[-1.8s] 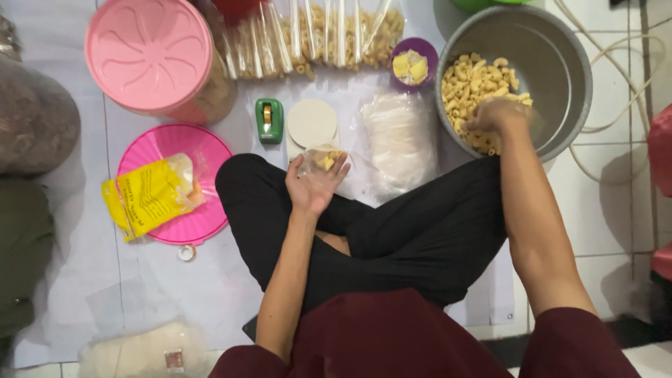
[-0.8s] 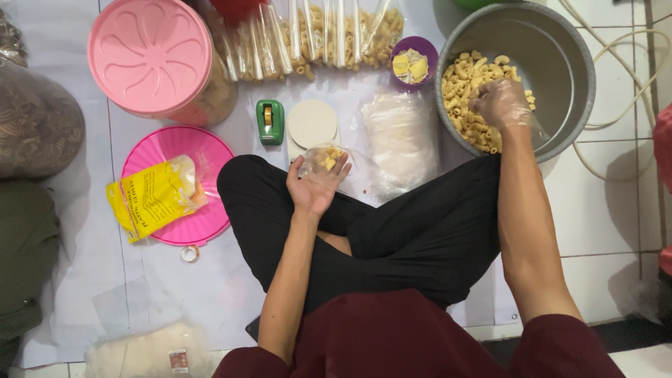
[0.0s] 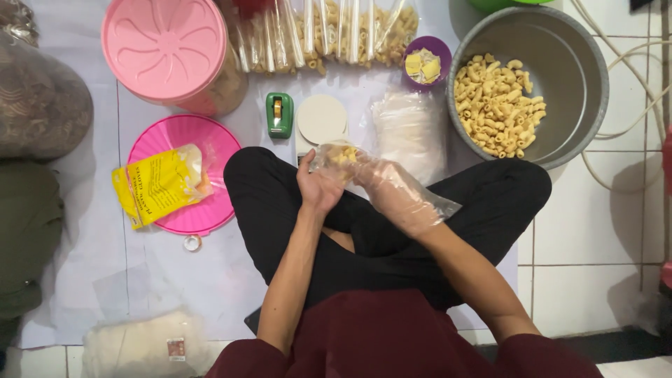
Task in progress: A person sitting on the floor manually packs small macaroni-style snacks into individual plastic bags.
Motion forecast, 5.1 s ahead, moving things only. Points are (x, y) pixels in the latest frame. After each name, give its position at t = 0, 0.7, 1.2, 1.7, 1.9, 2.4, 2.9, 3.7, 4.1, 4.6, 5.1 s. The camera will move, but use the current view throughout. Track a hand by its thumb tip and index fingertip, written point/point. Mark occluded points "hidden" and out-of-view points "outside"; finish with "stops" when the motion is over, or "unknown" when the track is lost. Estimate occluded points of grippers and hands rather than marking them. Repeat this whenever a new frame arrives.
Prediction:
right hand: (355, 184)/(350, 177) (416, 129)/(415, 123) (473, 134)/(474, 134) (477, 132)/(475, 134) (475, 131)/(476, 132) (479, 137)/(484, 136) (475, 134)/(482, 133) (375, 185)/(374, 176) (361, 182)/(343, 168) (366, 188)/(352, 180) (343, 215)/(332, 161)

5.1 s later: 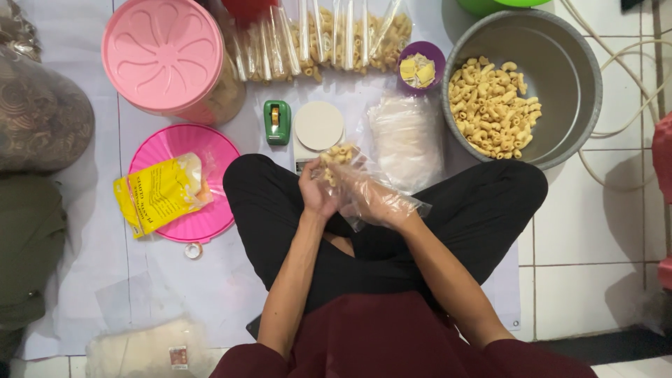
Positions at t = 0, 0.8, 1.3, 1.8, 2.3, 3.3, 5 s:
left hand: (319, 158)/(337, 150) (316, 154)/(339, 147) (313, 154)/(338, 149) (322, 158)/(345, 155) (320, 158)/(345, 153) (304, 154)/(334, 146) (305, 153)/(337, 147)
right hand: (341, 219)/(330, 166) (344, 189)/(333, 178) (338, 213)/(329, 181) (348, 182)/(345, 176) (349, 179)/(355, 183) (470, 138)/(466, 133) (476, 124)/(473, 109)

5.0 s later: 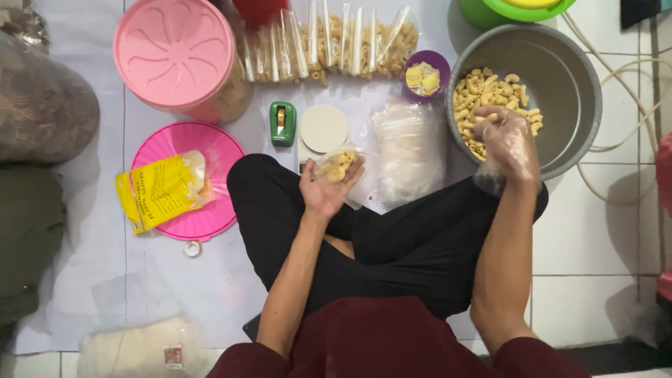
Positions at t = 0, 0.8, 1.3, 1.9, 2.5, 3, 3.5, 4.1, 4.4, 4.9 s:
right hand: (477, 130)/(473, 114) (361, 181)/(346, 173) (354, 189)/(350, 179) (431, 129)/(423, 117) (457, 128)/(453, 127) (478, 107)/(474, 104) (365, 181)/(359, 170) (366, 173)/(361, 158) (480, 108)/(474, 96) (470, 153)/(487, 145)

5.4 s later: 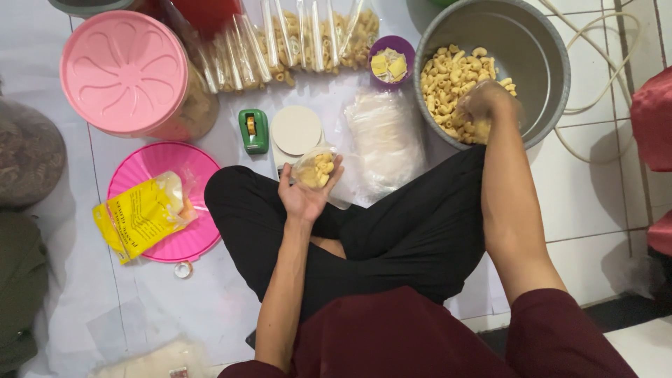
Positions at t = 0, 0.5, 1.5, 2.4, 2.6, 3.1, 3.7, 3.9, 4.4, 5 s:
clear plastic bag of macaroni snacks: (316, 169) (316, 166) (311, 169) (364, 166) (369, 176) (348, 152) (354, 158) (349, 160) (335, 176) (327, 166)
left hand: (283, 161)/(316, 151) (287, 160)/(320, 147) (291, 170)/(309, 147) (336, 180)/(337, 152) (353, 182)/(343, 155) (349, 166)/(331, 149) (348, 169)/(336, 155) (346, 171)/(331, 153) (335, 171)/(329, 163) (317, 173)/(315, 170)
right hand: (462, 112)/(466, 112) (390, 145)/(381, 137) (464, 115)/(464, 111) (415, 151)/(404, 136) (429, 143)/(404, 125) (364, 157)/(366, 135) (367, 147)/(364, 141) (365, 156)/(365, 144) (349, 178)/(348, 157) (359, 157)/(364, 137)

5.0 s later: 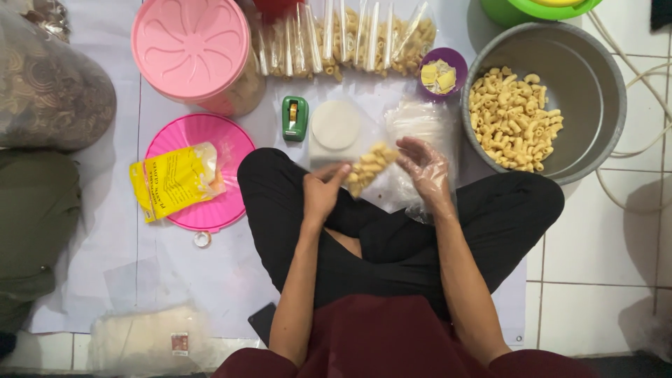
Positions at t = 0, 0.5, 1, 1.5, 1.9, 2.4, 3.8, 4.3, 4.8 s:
clear plastic bag of macaroni snacks: (362, 163) (319, 118) (311, 117) (311, 117) (311, 117) (314, 117) (364, 163) (389, 169) (362, 164)
left hand: (349, 169)/(347, 165) (315, 125)/(311, 121) (280, 122)/(237, 115) (253, 130)/(237, 120) (254, 129)/(237, 120) (292, 117)/(275, 103) (385, 161)/(362, 145) (349, 196)/(360, 147) (341, 154)/(358, 158)
right hand: (393, 160)/(402, 141) (401, 158)/(402, 150) (401, 156)/(402, 149) (401, 157)/(401, 151) (401, 157)/(401, 151) (399, 160)/(399, 152) (446, 156)/(446, 142) (402, 149)/(405, 137) (402, 170)/(395, 151)

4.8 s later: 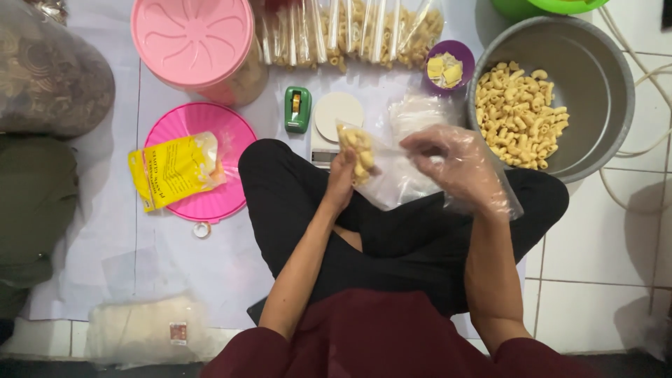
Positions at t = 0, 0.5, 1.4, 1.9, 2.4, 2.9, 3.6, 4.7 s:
clear plastic bag of macaroni snacks: (370, 158) (367, 154) (361, 156) (363, 160) (364, 164) (360, 159) (363, 156) (358, 142)
left hand: (349, 146)/(365, 152) (336, 140)/(357, 141) (338, 143)/(348, 139) (339, 140)/(361, 145) (345, 141)/(366, 150) (342, 137)/(363, 146) (341, 136)/(364, 147) (339, 134)/(351, 134)
right hand: (412, 163)/(406, 144) (411, 153)/(432, 152) (380, 222)/(385, 148) (413, 195)/(390, 158) (409, 186)/(404, 186) (504, 139)/(508, 133) (495, 109)/(505, 117) (362, 178)/(383, 138)

